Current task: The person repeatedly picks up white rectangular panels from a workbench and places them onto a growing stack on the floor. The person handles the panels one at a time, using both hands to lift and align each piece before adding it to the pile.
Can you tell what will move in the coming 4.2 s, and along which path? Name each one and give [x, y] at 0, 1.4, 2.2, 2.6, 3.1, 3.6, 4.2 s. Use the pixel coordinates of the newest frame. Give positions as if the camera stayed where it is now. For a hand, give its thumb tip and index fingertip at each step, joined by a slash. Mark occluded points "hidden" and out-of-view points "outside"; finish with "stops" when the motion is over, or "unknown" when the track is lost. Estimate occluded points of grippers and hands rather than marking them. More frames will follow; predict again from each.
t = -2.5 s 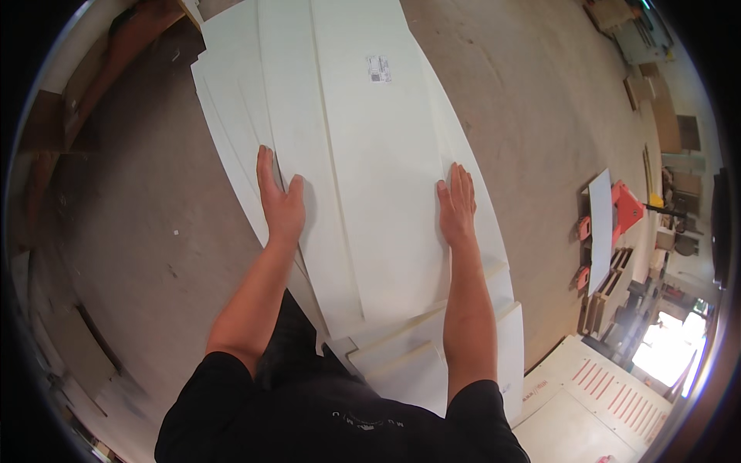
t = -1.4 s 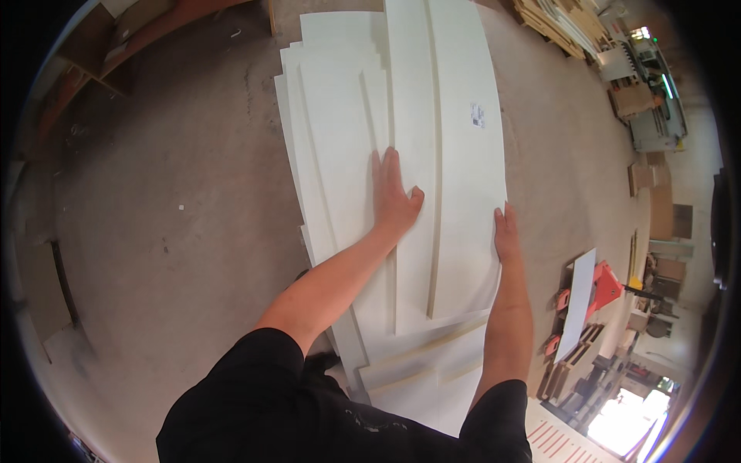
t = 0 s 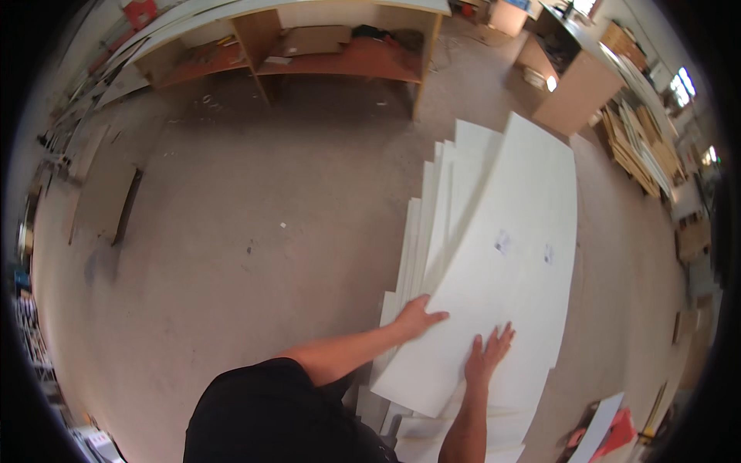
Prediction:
white panel with label: [546, 260] [507, 311] [509, 289] [508, 287] [511, 280] [495, 271] [533, 178]
long white panel with label: [480, 266] [457, 270] [457, 270] [457, 270] [443, 256] stops
left hand: [447, 313]/[437, 301] [403, 313]/[399, 291] [460, 333]/[456, 330] [462, 332]/[451, 331] [420, 228]/[408, 217] [420, 237]/[415, 223] [429, 231]/[419, 217]
right hand: [476, 338]/[495, 326] [533, 368]/[547, 365] [536, 372]/[522, 382] [529, 371]/[516, 383] [525, 374]/[539, 368] [555, 324]/[551, 330] [563, 326]/[575, 332]

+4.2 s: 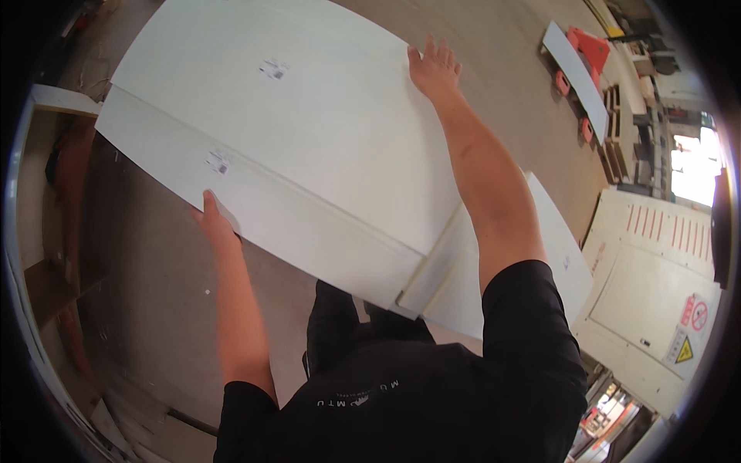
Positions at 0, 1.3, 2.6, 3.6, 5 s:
white rectangular panel with label: hidden hidden hidden [239, 353] [489, 324]
left hand: [206, 191]/[196, 189] [114, 328]/[118, 324] [28, 305]/[27, 293] [176, 319]/[195, 310] [424, 341]/[430, 334]
right hand: [411, 50]/[433, 37] [80, 235]/[81, 226] [28, 159]/[43, 152] [288, 458]/[286, 449] [523, 399]/[515, 395]

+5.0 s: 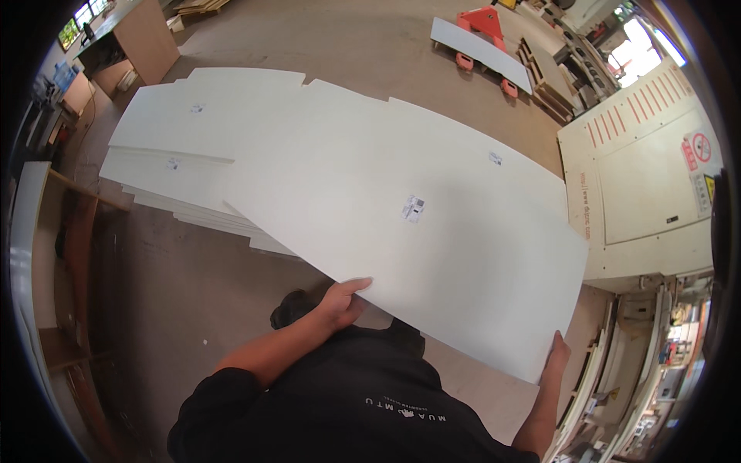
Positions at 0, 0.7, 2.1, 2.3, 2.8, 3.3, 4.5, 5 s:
white rectangular panel with label: [411, 220] [505, 190] [326, 231] stops
left hand: [367, 278]/[376, 275] [464, 266]/[466, 274] [247, 359]/[243, 354] [202, 375]/[201, 372] [214, 427]/[216, 422] [116, 443]/[118, 439] unknown
right hand: [558, 332]/[549, 336] [576, 254]/[574, 261] [346, 266]/[326, 250] [268, 258]/[247, 248] [80, 309]/[72, 312] unknown

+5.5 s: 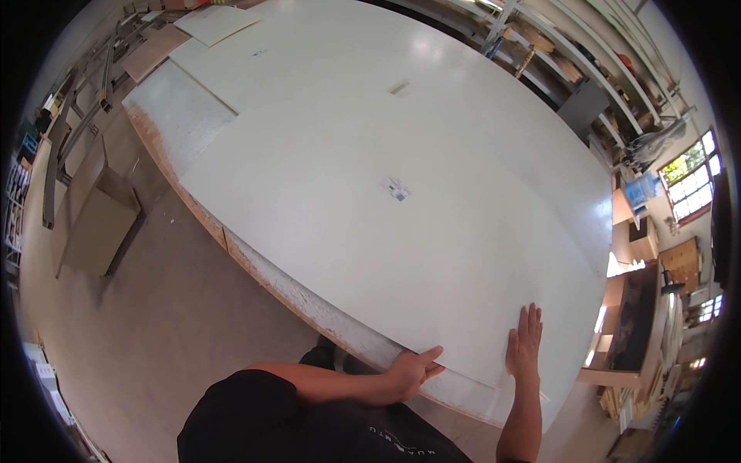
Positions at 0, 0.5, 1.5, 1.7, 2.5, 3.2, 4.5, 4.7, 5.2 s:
wide white panel with label: [376, 208] [478, 246] [474, 266] [514, 305] [433, 415] [334, 454] outside outside hidden
left hand: [437, 348]/[442, 348] [502, 393]/[500, 400] [370, 389]/[373, 389] [389, 381]/[396, 375] [338, 423]/[354, 412] [262, 350]/[277, 331] outside outside outside
right hand: [512, 333]/[524, 309] [556, 361]/[566, 343] [556, 225]/[557, 223] [550, 248]/[553, 248] [527, 398]/[529, 397] outside unknown

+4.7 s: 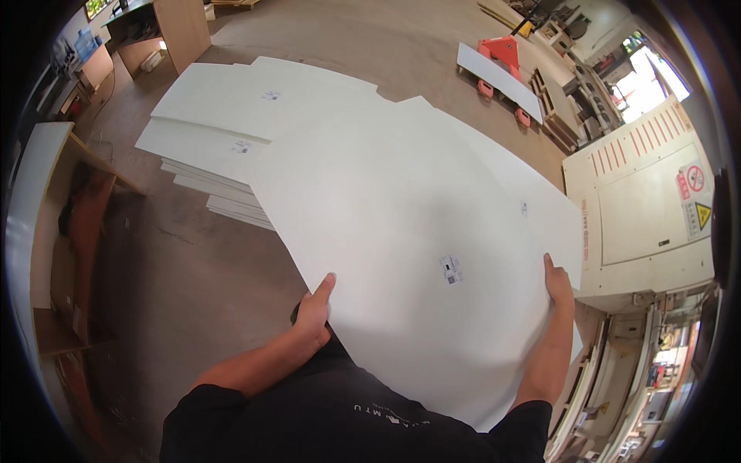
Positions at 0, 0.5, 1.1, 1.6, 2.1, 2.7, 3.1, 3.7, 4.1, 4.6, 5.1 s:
wide white panel with label: [428, 266] [541, 246] [509, 217] [558, 188] [536, 196] [489, 183] stops
left hand: [332, 275]/[340, 276] [472, 280]/[469, 280] [507, 283]/[499, 295] [358, 216]/[335, 219] [380, 222]/[369, 215] [360, 384]/[355, 381] [286, 431]/[288, 426] [109, 440]/[111, 441] unknown
right hand: [546, 254]/[551, 274] [574, 212]/[577, 224] [550, 174]/[547, 177] [576, 218]/[578, 219] [567, 215]/[566, 212] [440, 214]/[434, 191] [255, 258]/[231, 243] unknown

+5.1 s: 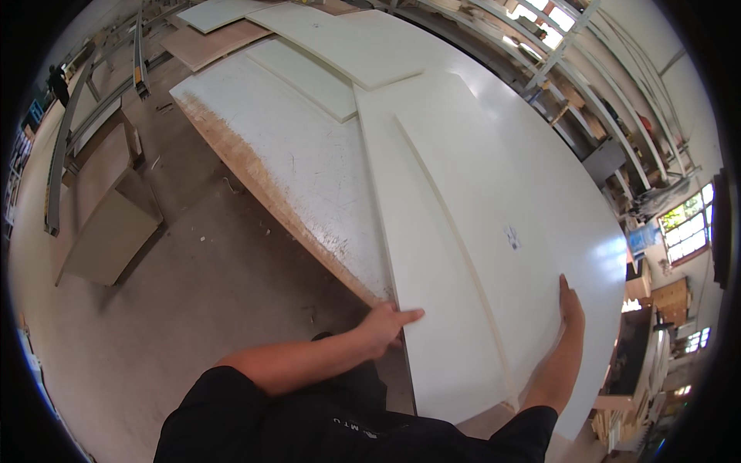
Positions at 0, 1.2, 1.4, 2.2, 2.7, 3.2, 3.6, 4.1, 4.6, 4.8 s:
white oblong panel with label: [504, 243] outside outside outside outside outside outside outside outside outside
large long white panel: [428, 255] outside outside outside outside outside outside outside outside outside
left hand: [418, 314]/[420, 313] [457, 427]/[455, 427] [472, 458]/[467, 456] outside outside outside outside outside outside outside
right hand: [561, 276]/[564, 293] outside unknown

